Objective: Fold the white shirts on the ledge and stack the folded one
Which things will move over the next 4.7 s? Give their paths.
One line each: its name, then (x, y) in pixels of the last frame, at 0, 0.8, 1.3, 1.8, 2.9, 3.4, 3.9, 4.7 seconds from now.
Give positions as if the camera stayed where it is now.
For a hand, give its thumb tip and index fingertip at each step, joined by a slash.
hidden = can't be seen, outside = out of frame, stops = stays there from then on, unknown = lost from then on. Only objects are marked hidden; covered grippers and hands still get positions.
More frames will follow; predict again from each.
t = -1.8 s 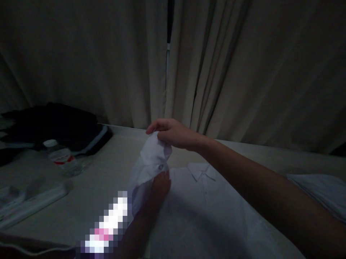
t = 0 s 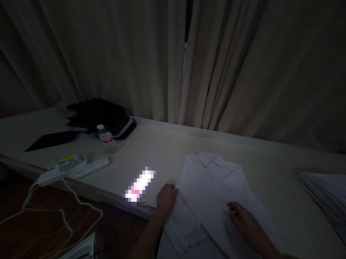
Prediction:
white long-sleeved collared shirt: (212, 210) (212, 207) (213, 211) (213, 215) (215, 213) (209, 199) (208, 196) (210, 188)
right hand: (233, 215)/(228, 207) (174, 184)/(173, 182) (174, 179)/(174, 176) (189, 190)/(188, 185) unknown

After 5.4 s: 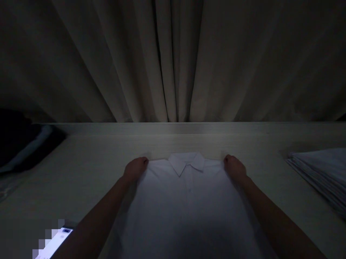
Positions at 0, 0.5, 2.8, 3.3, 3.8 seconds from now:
white long-sleeved collared shirt: (188, 217) (188, 217) hidden outside (191, 255)
left hand: (148, 161)/(149, 163) (174, 177)/(168, 162) unknown
right hand: (226, 159)/(225, 161) (203, 166)/(205, 159) unknown

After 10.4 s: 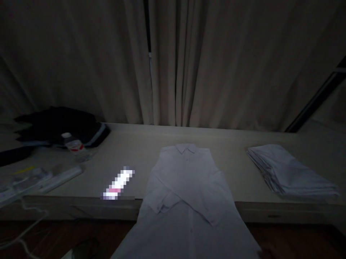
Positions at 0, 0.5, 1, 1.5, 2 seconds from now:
white long-sleeved collared shirt: hidden (188, 204) (187, 196) (189, 194) (189, 194)

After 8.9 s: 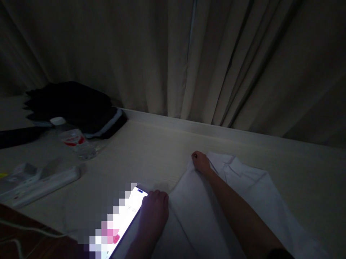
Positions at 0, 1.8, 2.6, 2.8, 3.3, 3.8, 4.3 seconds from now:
white long-sleeved collared shirt: (227, 216) (219, 221) (225, 222) (226, 224) (231, 239) stops
left hand: (166, 196)/(166, 201) (189, 154)/(188, 154) (210, 191)/(199, 174) (208, 187)/(197, 171) stops

